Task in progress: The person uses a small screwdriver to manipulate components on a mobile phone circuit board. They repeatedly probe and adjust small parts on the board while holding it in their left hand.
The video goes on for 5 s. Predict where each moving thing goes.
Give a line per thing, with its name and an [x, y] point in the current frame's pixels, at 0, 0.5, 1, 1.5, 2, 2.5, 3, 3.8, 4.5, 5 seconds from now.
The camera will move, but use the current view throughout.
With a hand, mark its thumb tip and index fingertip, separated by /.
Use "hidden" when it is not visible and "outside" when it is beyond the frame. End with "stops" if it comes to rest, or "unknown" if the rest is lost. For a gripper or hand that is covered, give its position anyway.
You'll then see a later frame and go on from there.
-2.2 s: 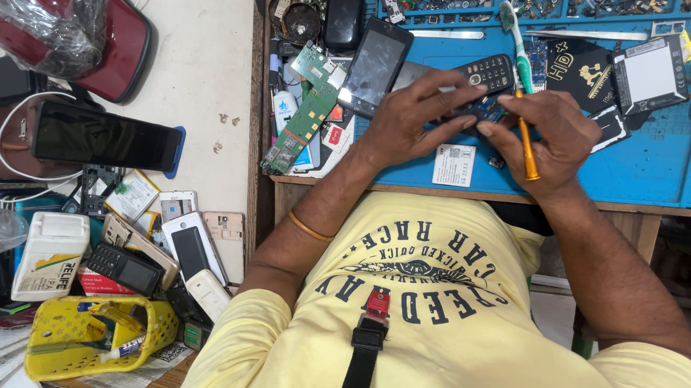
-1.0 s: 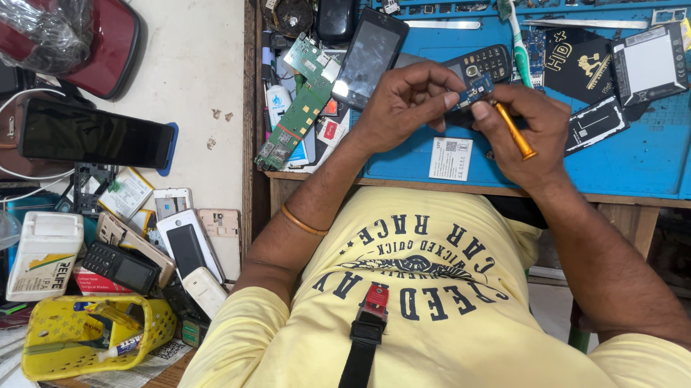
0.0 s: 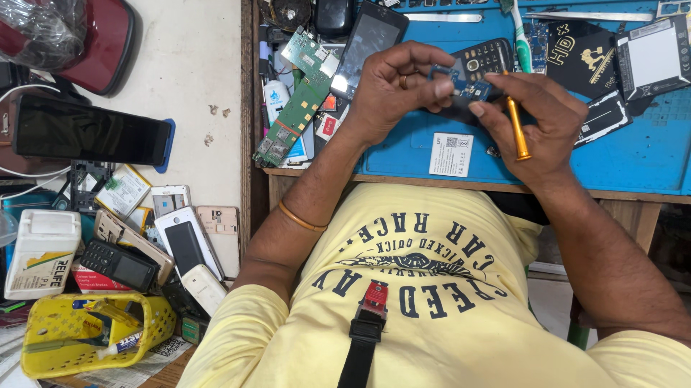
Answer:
small blue circuit board: [462, 85] [463, 85] [468, 81] [472, 80] [477, 85] [476, 85] [476, 85] [476, 85] [468, 77] [461, 78]
small orange screwdriver: [514, 113] [517, 118] [521, 115] [522, 113] [496, 130] [492, 129] [496, 127] [491, 130] [519, 118] [513, 116]
left hand: [443, 89]/[447, 64] [447, 100]/[450, 60] [442, 92]/[450, 54] [440, 87]/[451, 55] [446, 99]/[453, 69] [446, 103]/[453, 74] [446, 101]/[452, 74] [446, 104]/[452, 76] [441, 96]/[444, 66] [437, 86]/[449, 63]
right hand: [471, 106]/[488, 81] [473, 109]/[491, 84] [479, 104]/[498, 82] [486, 100]/[503, 77] [476, 118]/[484, 103] [473, 118]/[479, 107] [479, 116]/[484, 105] [471, 121]/[477, 111] [503, 106]/[508, 95] [486, 98]/[500, 80]

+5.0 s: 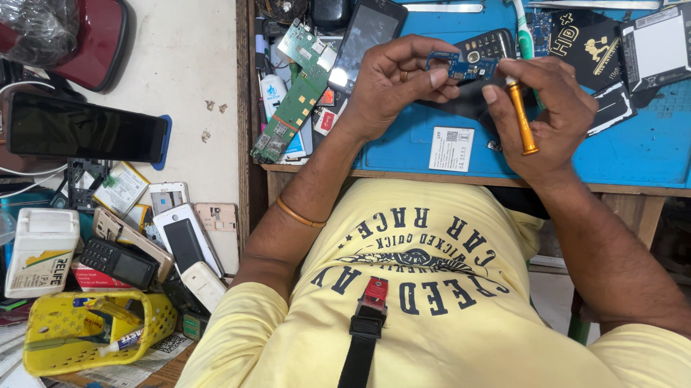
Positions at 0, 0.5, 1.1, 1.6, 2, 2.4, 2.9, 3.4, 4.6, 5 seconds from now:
small blue circuit board: [463, 67] [453, 74] [446, 74] [446, 73] [446, 73] [445, 73] [446, 73] [447, 74] [445, 63] [445, 59]
small orange screwdriver: [517, 106] [505, 109] [500, 113] [499, 114] [501, 112] [502, 113] [500, 113] [498, 114] [508, 106] [513, 102]
left hand: [439, 75]/[451, 51] [441, 78]/[456, 64] [444, 75]/[447, 73] [444, 76]/[448, 75] [445, 77]/[449, 75] [445, 78]/[449, 73] [446, 79]/[449, 74] [445, 81]/[451, 74] [441, 68]/[450, 59] [441, 65]/[450, 56]
right hand: [490, 87]/[504, 69] [475, 93]/[486, 75] [477, 98]/[482, 83] [476, 100]/[480, 88] [477, 99]/[482, 85] [478, 99]/[485, 85] [475, 99]/[482, 87] [475, 98]/[479, 87] [485, 92]/[488, 82] [491, 88]/[492, 80]

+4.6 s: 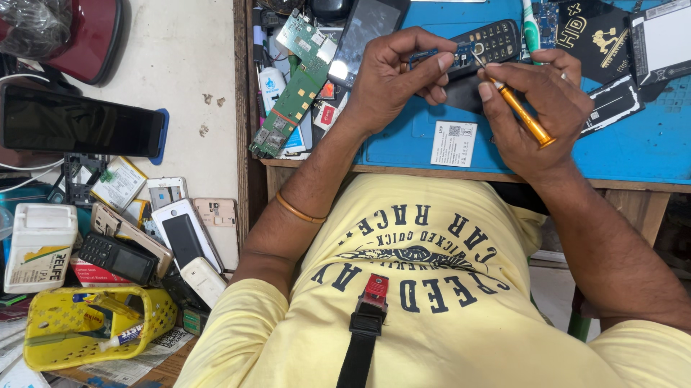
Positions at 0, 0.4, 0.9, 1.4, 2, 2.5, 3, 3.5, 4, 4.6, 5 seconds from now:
small blue circuit board: [447, 57] [447, 53] [446, 62] [452, 73] [469, 58] [472, 56] [473, 68] [470, 64] stops
small orange screwdriver: [512, 101] [517, 97] [513, 99] [507, 107] [522, 99] [527, 95] [526, 99] [523, 101] [527, 96] stops
left hand: [443, 62]/[452, 53] [442, 60]/[452, 51] [444, 65]/[449, 59] [446, 74]/[452, 68] [437, 49]/[449, 47] [436, 50]/[444, 54] [437, 55]/[440, 62] [439, 51]/[444, 54] [445, 67]/[459, 31] [445, 69]/[460, 34] [447, 73]/[460, 33]
right hand: [488, 87]/[491, 77] [494, 83]/[495, 75] [486, 83]/[496, 59] [466, 99]/[478, 58] [477, 86]/[496, 55] [481, 83]/[501, 49] [477, 91]/[498, 56] [475, 91]/[494, 61] [480, 87]/[500, 53] [480, 93]/[501, 62] [480, 91]/[502, 63]

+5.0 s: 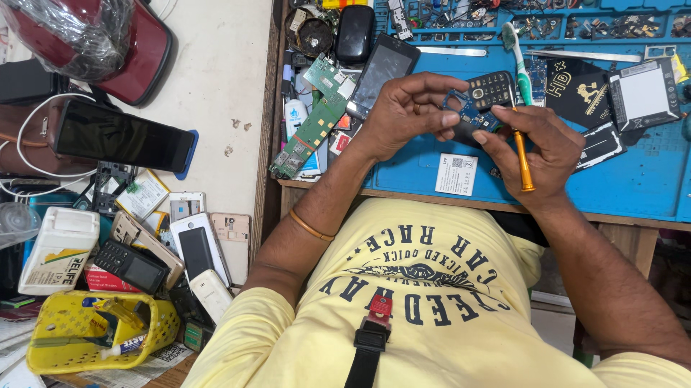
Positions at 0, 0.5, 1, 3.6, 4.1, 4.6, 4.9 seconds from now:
small blue circuit board: [471, 111] [470, 113] [472, 117] [467, 132] [461, 137] [469, 123] [486, 117]
small orange screwdriver: [520, 144] [521, 144] [523, 146] [511, 152] [504, 156] [513, 149] [523, 145]
left hand: [450, 118]/[461, 87] [451, 118]/[460, 89] [452, 126]/[458, 99] outside [53, 269]/[37, 236] [302, 56]/[307, 26] [491, 85]/[494, 58]
right hand: [478, 135]/[496, 113] [479, 135]/[496, 111] [480, 136]/[497, 109] [472, 145]/[486, 120] [468, 149]/[480, 123] [475, 140]/[489, 119] [486, 134]/[503, 114]

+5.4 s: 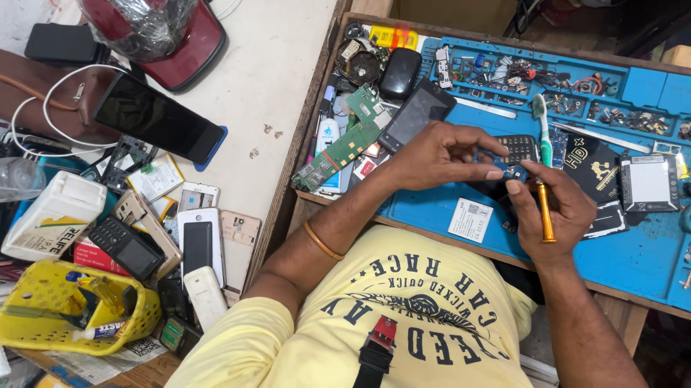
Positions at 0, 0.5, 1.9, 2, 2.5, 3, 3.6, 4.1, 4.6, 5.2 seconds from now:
small blue circuit board: [505, 169] [505, 168] [492, 130] [494, 134] [496, 145] [496, 147] [494, 145] [499, 138] [494, 140] [490, 139]
small orange screwdriver: [543, 197] [544, 198] [560, 207] [559, 204] [530, 193] [535, 193] [539, 191] [530, 195] stops
left hand: [491, 178]/[501, 157] [490, 175]/[505, 153] [474, 160]/[506, 105] [474, 164]/[507, 109] [476, 176]/[512, 125] [477, 176]/[512, 125] [476, 167]/[510, 128] [482, 161]/[509, 114] [482, 153]/[509, 119] [474, 131]/[504, 133]
right hand: [511, 182]/[525, 168] [510, 181]/[525, 167] [536, 183]/[551, 183] [533, 183]/[548, 183] [520, 185]/[526, 170] [524, 185]/[526, 170] [531, 183]/[530, 168] [521, 186]/[520, 174] stops

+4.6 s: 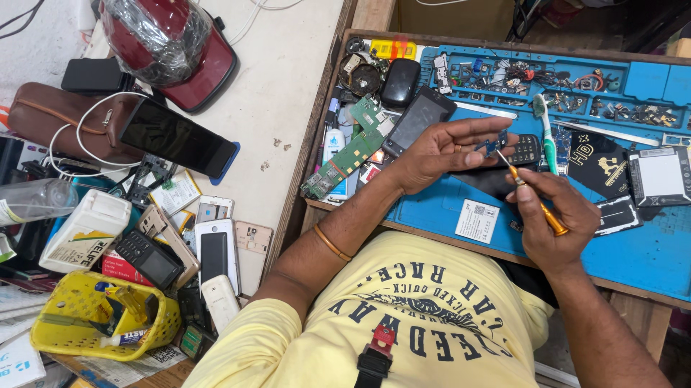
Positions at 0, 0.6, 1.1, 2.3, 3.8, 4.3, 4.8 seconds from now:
left hand: [480, 158]/[505, 125] [471, 138]/[502, 139] [466, 136]/[498, 136] [477, 168]/[507, 127] [454, 141]/[486, 130] [468, 146]/[494, 140] [470, 157]/[483, 144]
right hand: [523, 185]/[522, 171] [520, 188]/[518, 174] [528, 185]/[526, 170] [528, 184]/[529, 169] [512, 193]/[515, 180] stops

